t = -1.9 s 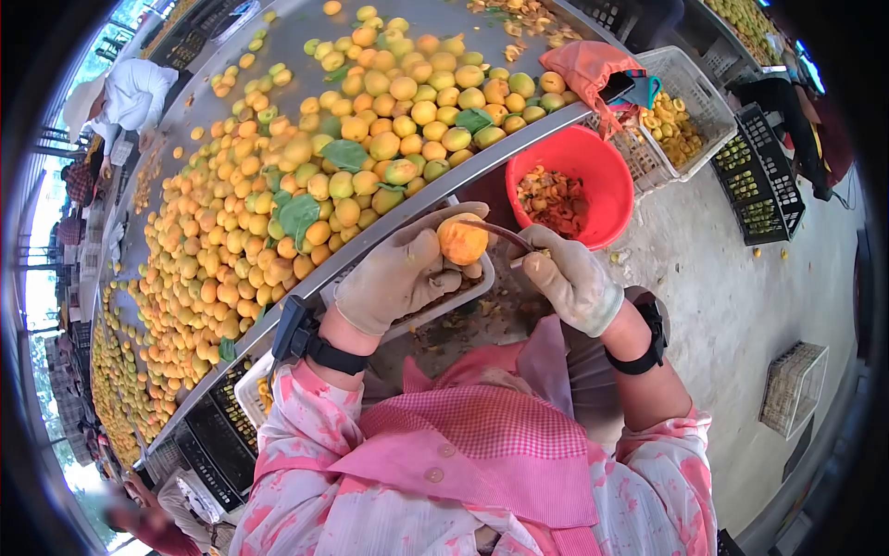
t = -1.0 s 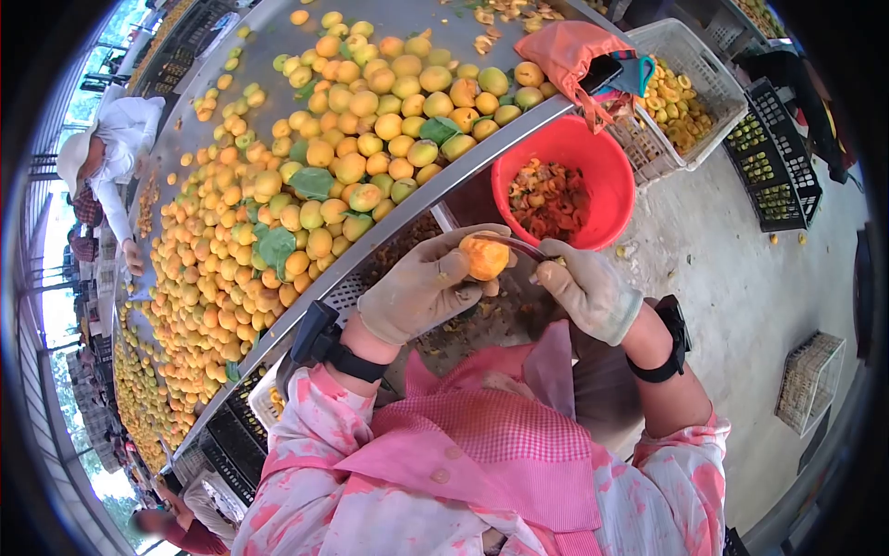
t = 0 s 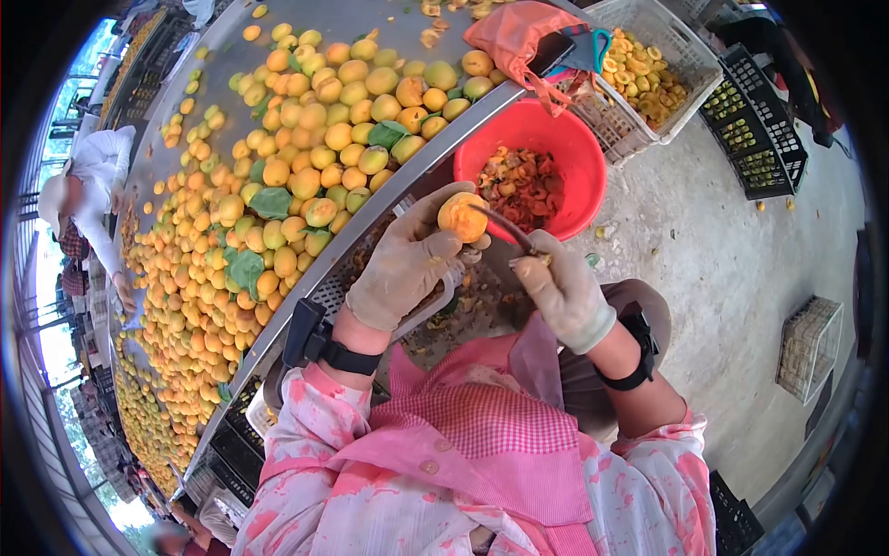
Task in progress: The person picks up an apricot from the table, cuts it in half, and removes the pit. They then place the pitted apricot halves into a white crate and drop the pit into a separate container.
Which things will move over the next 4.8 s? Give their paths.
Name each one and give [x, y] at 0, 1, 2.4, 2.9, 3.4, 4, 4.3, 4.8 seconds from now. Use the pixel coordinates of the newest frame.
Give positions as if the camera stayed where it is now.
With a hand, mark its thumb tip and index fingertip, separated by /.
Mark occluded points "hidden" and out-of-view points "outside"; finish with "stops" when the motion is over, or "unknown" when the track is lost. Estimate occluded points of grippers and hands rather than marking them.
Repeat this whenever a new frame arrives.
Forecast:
orange apricot: [463, 217] [481, 234] [414, 288] [356, 351] [308, 400] [302, 429] [308, 443] [300, 432]
red-handled curved knife: [517, 234] [503, 254] [736, 395] outside [342, 467] [359, 425] [350, 434] [335, 432]
left hand: [458, 233]/[470, 188] [493, 256]/[494, 223] [412, 314]/[417, 259] [353, 373]/[356, 327] [308, 426]/[304, 370] [315, 455]/[297, 404] [317, 465]/[314, 429] [297, 445]/[304, 415]
right hand: [520, 264]/[519, 246] [509, 274]/[522, 250] [747, 416]/[680, 478] outside [336, 493]/[350, 462] [358, 446]/[365, 430] [344, 445]/[344, 426] [331, 440]/[321, 397]

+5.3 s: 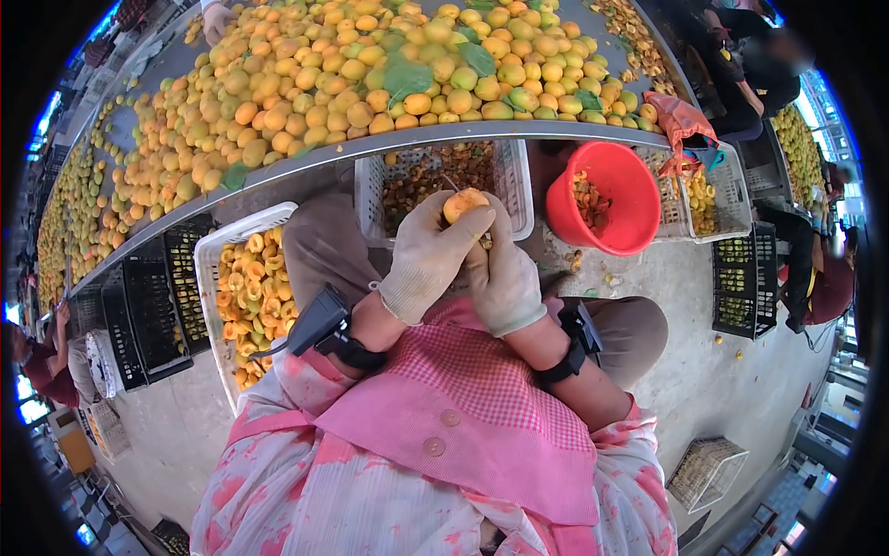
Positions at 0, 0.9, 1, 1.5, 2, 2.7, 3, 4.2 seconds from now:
orange apricot: [465, 206] [470, 202] [470, 202] [472, 208] [471, 227] [415, 237] [377, 245] [397, 236]
red-handled curved knife: [479, 234] [480, 218] [480, 218] [486, 222] [514, 214] [452, 219] [411, 222] [434, 228]
left hand: [476, 211]/[476, 210] [467, 204]/[475, 192] [459, 206]/[471, 192] [468, 215]/[475, 201] [476, 239]/[474, 219] [409, 251]/[414, 236] [371, 252]/[384, 237] [382, 265]/[397, 252]
right hand: [463, 246]/[495, 192] [469, 234]/[496, 190] [473, 233]/[493, 192] [475, 238]/[493, 194] [479, 242]/[497, 202] [427, 251]/[422, 225] [386, 253]/[383, 227] [401, 260]/[398, 227]

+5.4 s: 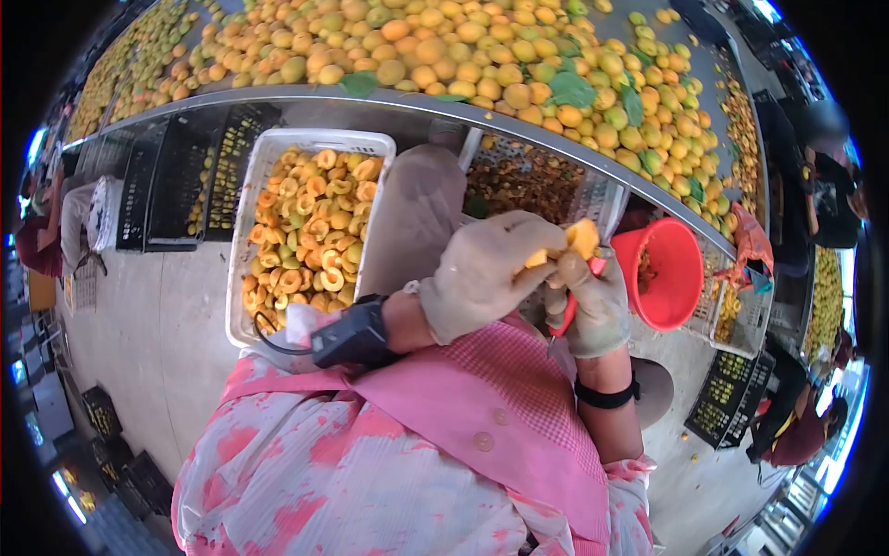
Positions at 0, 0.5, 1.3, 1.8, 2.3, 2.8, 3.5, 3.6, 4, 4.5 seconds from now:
orange apricot: [575, 240] [608, 237] [553, 232] [487, 234] [337, 135] hidden hidden hidden hidden hidden
red-handled curved knife: [579, 285] [596, 282] [567, 273] [512, 240] [572, 219] [626, 223] [680, 281] [685, 283] [704, 287] [687, 289]
yellow apricot: hidden hidden hidden hidden hidden hidden hidden hidden [693, 168] [676, 264]
left hand: [549, 266]/[560, 244] [558, 220]/[554, 177] [343, 177]/[336, 172] [475, 257]/[489, 225] [337, 132]/[333, 132] [357, 160]/[350, 157] [675, 149]/[668, 128] [664, 150]/[648, 130] [690, 181]/[696, 153] [672, 297]/[687, 245]
right hand: [565, 255]/[560, 241] [620, 233]/[601, 231] [555, 238]/[544, 222] [483, 261]/[489, 279] [555, 219]/[541, 199] [615, 220]/[599, 206] [681, 277]/[665, 265] [686, 280]/[668, 268] [707, 281]/[690, 260] [691, 284]/[664, 260]

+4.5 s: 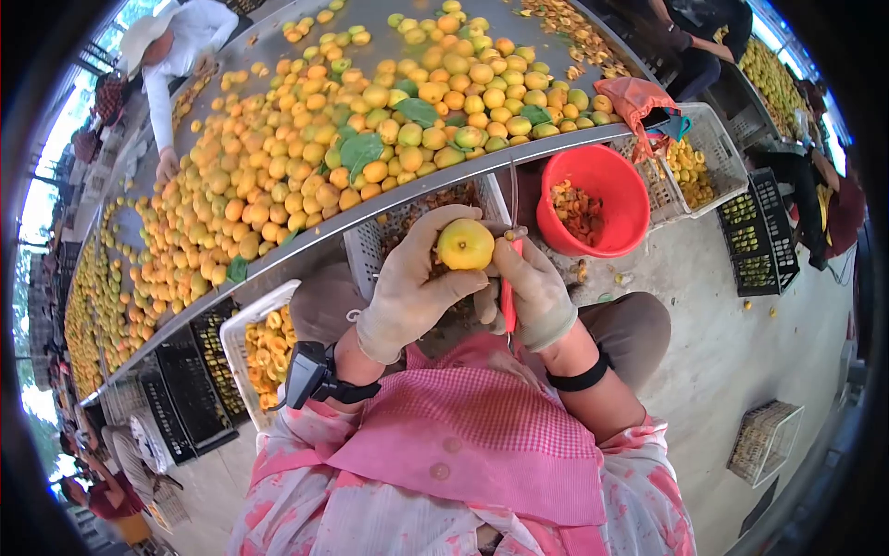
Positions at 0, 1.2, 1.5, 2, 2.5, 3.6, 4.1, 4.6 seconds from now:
red-handled curved knife: [511, 247] [607, 261] [602, 232] [489, 297] [445, 301] [569, 258] [545, 257] [468, 294]
yellow apricot: [465, 245] [483, 297] [485, 296] [445, 309] [401, 327] [450, 286] [391, 303] [413, 289]
left hand: [480, 278]/[471, 213] [501, 326]/[489, 272] [500, 338]/[502, 263] [458, 338]/[466, 282] [422, 359]/[414, 302] [467, 312]/[468, 265] [393, 317]/[408, 276] [415, 311]/[426, 267]
right hand: [499, 246]/[471, 243] [580, 275]/[588, 257] [605, 247]/[617, 236] [496, 325]/[483, 276] [439, 332]/[438, 273] [566, 287]/[544, 281] [560, 267]/[556, 252] [464, 318]/[467, 297]

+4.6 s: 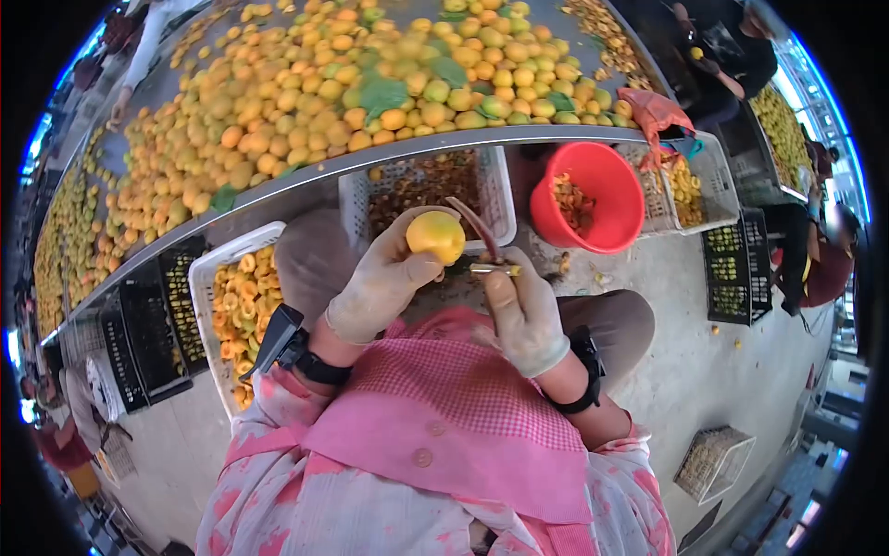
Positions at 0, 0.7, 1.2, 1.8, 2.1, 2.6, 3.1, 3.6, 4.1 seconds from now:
red-handled curved knife: [493, 253] [495, 285] [496, 289] [499, 294] [502, 293] [498, 288] [493, 286] [491, 286] [484, 287]
yellow apricot: [435, 238] [458, 270] [454, 269] [457, 278] [458, 273] [459, 270] [452, 271] [450, 269] [442, 264]
left hand: [436, 260]/[450, 218] [473, 302]/[478, 250] [467, 309]/[476, 250] [486, 328]/[472, 232] [479, 316]/[475, 249] [472, 301]/[461, 225] [476, 306]/[460, 214] [481, 309]/[455, 219] [469, 309]/[447, 226]
right hand: [488, 277]/[487, 257] [482, 310]/[492, 291] [478, 316]/[492, 293] [470, 323]/[490, 297] [472, 323]/[485, 293] [466, 317]/[485, 284] [456, 319]/[478, 279] [461, 315]/[478, 279] [454, 310]/[473, 282]

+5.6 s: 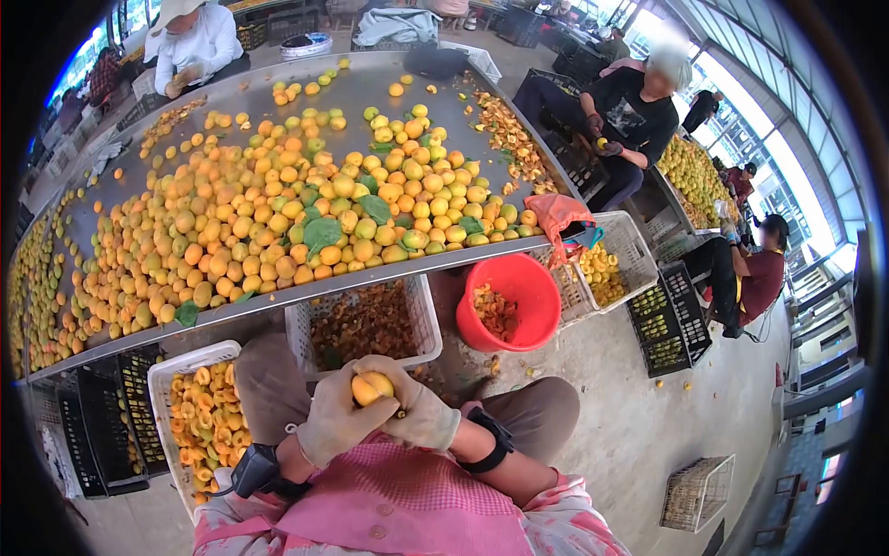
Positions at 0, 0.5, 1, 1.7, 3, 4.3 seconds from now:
red-handled curved knife: [389, 403] [386, 398] [406, 398] [398, 399] [467, 348] [495, 346]
yellow apricot: [371, 389] [370, 384] [383, 377] [202, 391] [315, 355] [402, 382]
left hand: [392, 401]/[378, 373] [385, 397]/[373, 374] [373, 386]/[382, 367] [205, 397]/[206, 393] [335, 366]/[331, 342] [434, 399]/[420, 378]
right hand: [375, 418]/[361, 357] [367, 414]/[359, 360] [381, 403]/[375, 339] [392, 393]/[372, 389] [445, 338]/[447, 375] [422, 366]/[445, 373]

